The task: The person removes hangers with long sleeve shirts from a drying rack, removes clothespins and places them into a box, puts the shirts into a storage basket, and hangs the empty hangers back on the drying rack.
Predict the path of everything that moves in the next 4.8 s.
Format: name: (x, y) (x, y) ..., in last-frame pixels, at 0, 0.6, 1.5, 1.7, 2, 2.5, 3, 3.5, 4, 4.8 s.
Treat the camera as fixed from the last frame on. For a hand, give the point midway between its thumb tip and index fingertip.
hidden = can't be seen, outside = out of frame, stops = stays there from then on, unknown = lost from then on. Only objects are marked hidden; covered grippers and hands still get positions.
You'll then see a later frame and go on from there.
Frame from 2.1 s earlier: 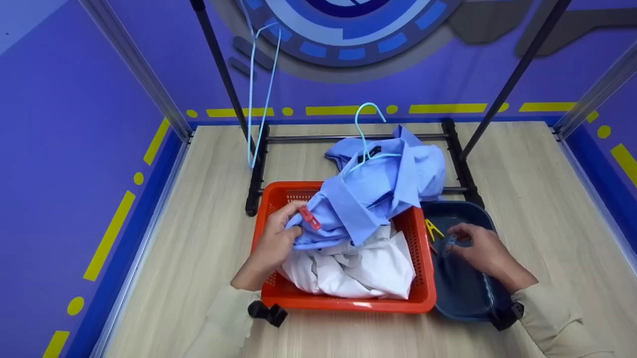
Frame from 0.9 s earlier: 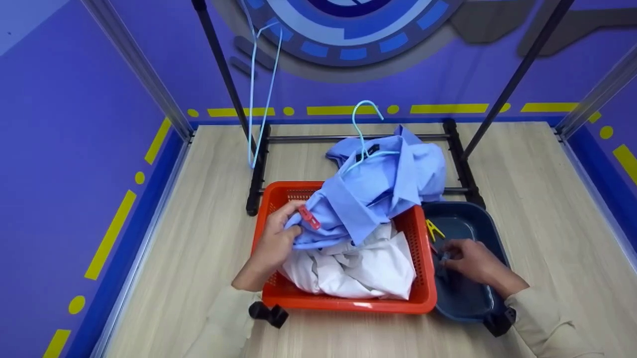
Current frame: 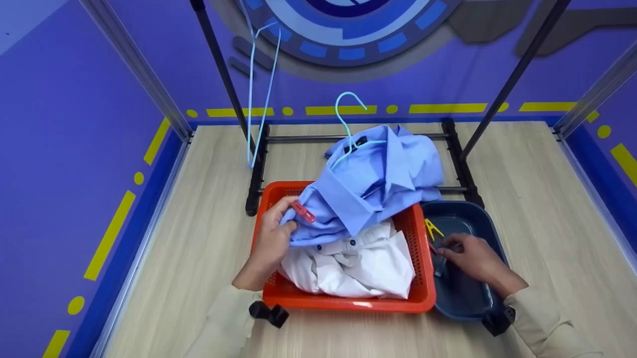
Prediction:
light blue wire hanger: (352, 149) (345, 144) (341, 139) (341, 139) (342, 139) (342, 139) (344, 139) (345, 140) stops
red clothespin: (304, 212) (301, 208) (303, 209) (304, 209) (305, 209) (306, 209) (308, 209) (311, 210) (313, 210) (316, 211)
right hand: (442, 252) (443, 235) (431, 229) (427, 229) (425, 231) (418, 232) (406, 235) (392, 236) (383, 242) (366, 248)

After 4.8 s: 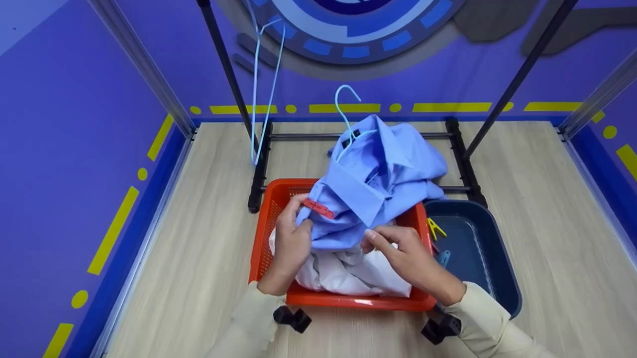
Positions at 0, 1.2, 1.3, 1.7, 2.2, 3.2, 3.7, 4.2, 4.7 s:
right hand: (369, 246) (350, 235) (349, 234) (341, 230) (336, 228) (337, 228) (338, 228) (340, 229) (343, 230)

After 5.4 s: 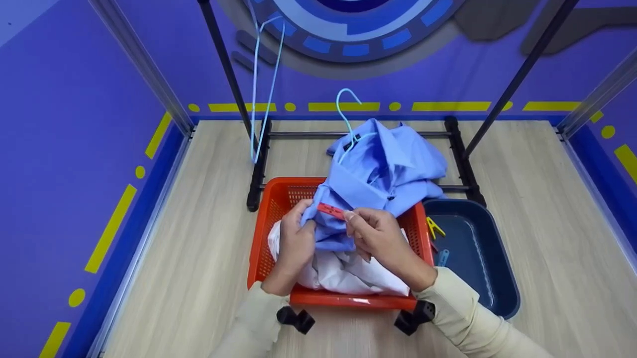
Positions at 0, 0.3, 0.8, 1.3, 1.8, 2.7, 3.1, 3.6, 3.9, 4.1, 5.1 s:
red clothespin: (332, 211) (337, 210) (347, 207) (358, 204) (374, 196) (411, 188) (426, 190) (435, 193) (442, 196) (447, 197) (445, 211)
right hand: (350, 228) (354, 227) (363, 226) (373, 222) (386, 216) (424, 207) (438, 208) (447, 211) (455, 213) (459, 213) (455, 226)

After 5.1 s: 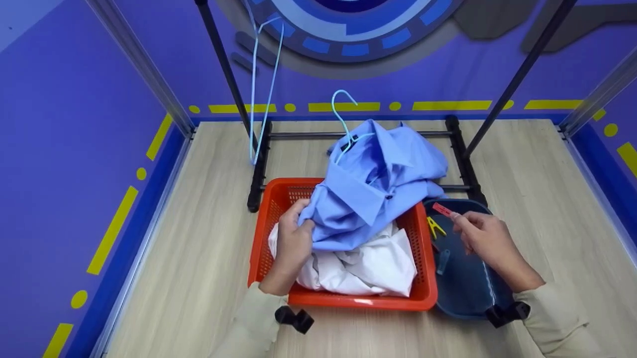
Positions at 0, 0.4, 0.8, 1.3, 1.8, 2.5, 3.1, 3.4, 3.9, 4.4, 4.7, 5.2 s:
light blue wire hanger: (351, 142) (352, 143) (351, 142) (351, 142) (352, 142) (354, 142) (367, 146) (381, 152) (403, 164) (418, 184) (424, 196) (426, 204)
red clothespin: (444, 211) (438, 225) (439, 241) (442, 248) (436, 244) stops
left hand: (318, 214) (318, 214) (318, 214) (319, 214) (319, 214) (319, 215) (324, 216) (328, 218) (336, 224) (342, 231) (345, 236) (345, 238)
right hand: (455, 226) (449, 238) (442, 251) (443, 260) (443, 273) (445, 257) (445, 231) (445, 222) (453, 202) (459, 193) (460, 193) (453, 213)

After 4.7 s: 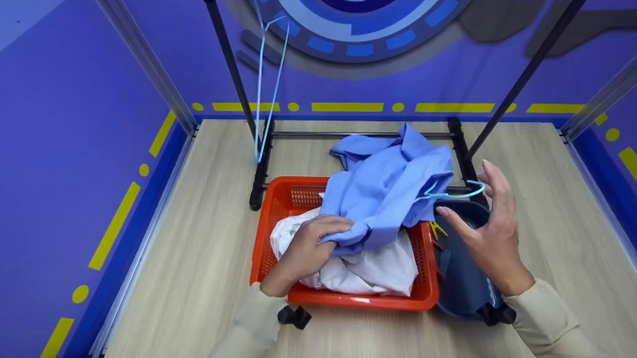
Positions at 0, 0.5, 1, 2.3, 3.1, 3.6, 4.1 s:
blue long sleeve shirt: (385, 189) (386, 189) (386, 189) (392, 186) (396, 184) stops
light blue wire hanger: (427, 197) (429, 205) (429, 204) (416, 209) (425, 208) (433, 208) (443, 207)
left hand: (348, 236) (348, 238) (351, 238) (382, 228) (369, 224) (365, 222) (361, 220)
right hand: (464, 195) (456, 215) (453, 219) (432, 224) (443, 223) (454, 217) (466, 214)

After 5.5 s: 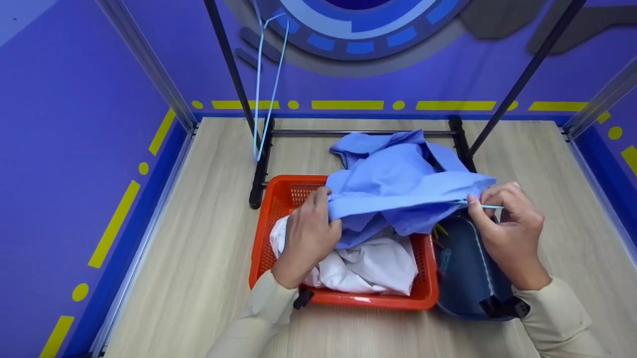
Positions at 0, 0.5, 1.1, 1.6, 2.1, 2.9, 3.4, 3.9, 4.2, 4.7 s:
light blue wire hanger: (455, 202) (456, 204) (458, 205) (452, 208) (447, 210) (431, 208) (423, 211) (420, 203) (412, 199) (402, 197)
left hand: (335, 208) (329, 216) (331, 218) (339, 227) (349, 227) (355, 220) (356, 231) (349, 229) (341, 227) (328, 228)
right hand: (480, 210) (479, 213) (485, 213) (492, 213) (498, 209) (478, 211) (463, 214) (463, 190) (450, 196) (445, 198)

